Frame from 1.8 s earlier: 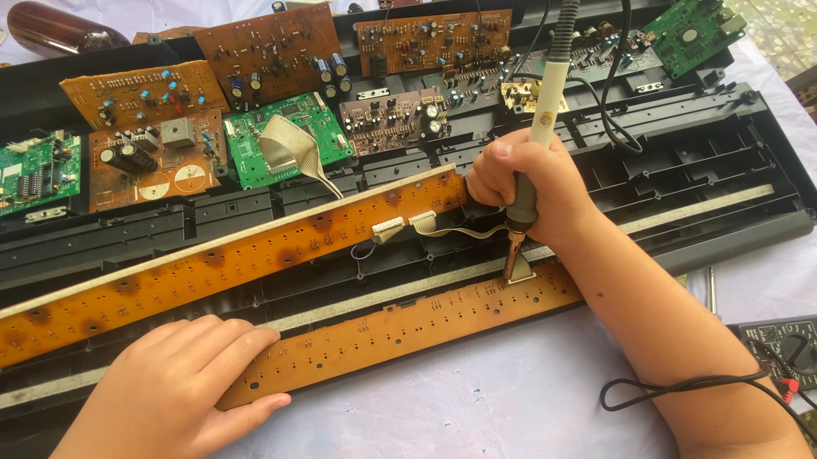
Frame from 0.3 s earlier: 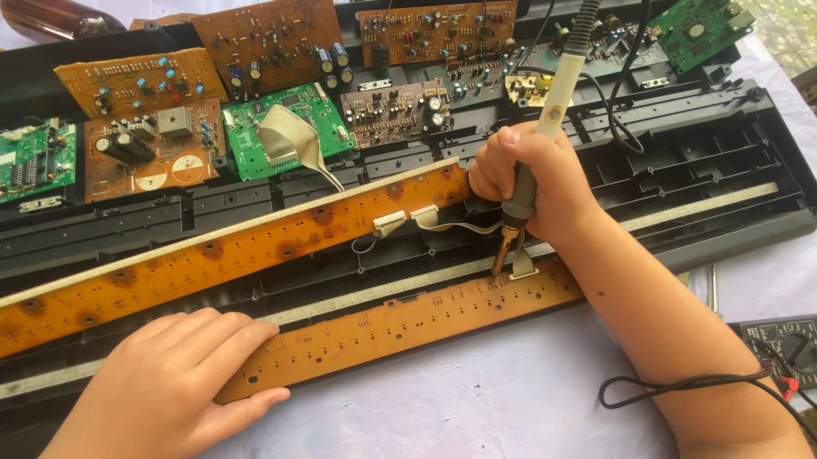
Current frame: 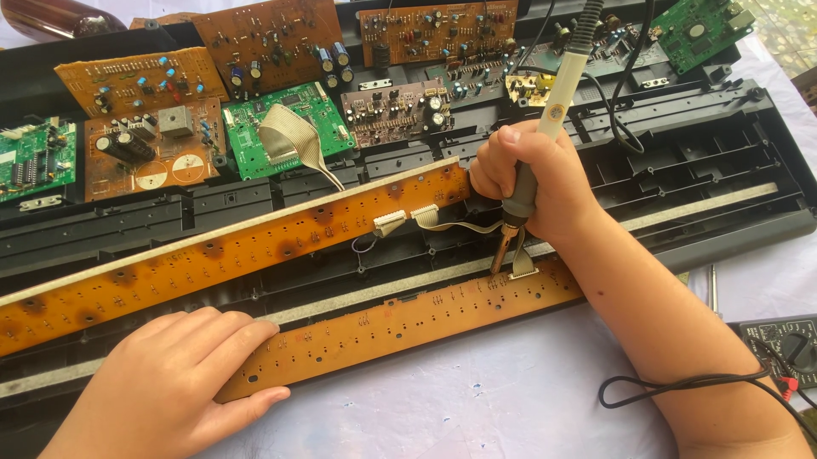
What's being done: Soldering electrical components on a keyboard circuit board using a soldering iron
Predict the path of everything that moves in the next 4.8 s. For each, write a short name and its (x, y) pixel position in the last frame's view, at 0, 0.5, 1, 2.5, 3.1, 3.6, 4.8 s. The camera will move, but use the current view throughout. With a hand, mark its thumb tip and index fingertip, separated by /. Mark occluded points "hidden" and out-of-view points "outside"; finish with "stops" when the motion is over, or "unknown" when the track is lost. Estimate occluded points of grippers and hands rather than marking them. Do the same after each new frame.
grey and white soldering iron: (543, 143) (544, 143) (542, 142) (551, 136) (545, 136) (549, 135) (587, 133)
right hand: (501, 136)/(519, 188) (501, 136)/(520, 186) (500, 139)/(522, 187) (515, 131)/(525, 185) (505, 133)/(516, 186) (512, 126)/(521, 185) (558, 121)/(564, 177)

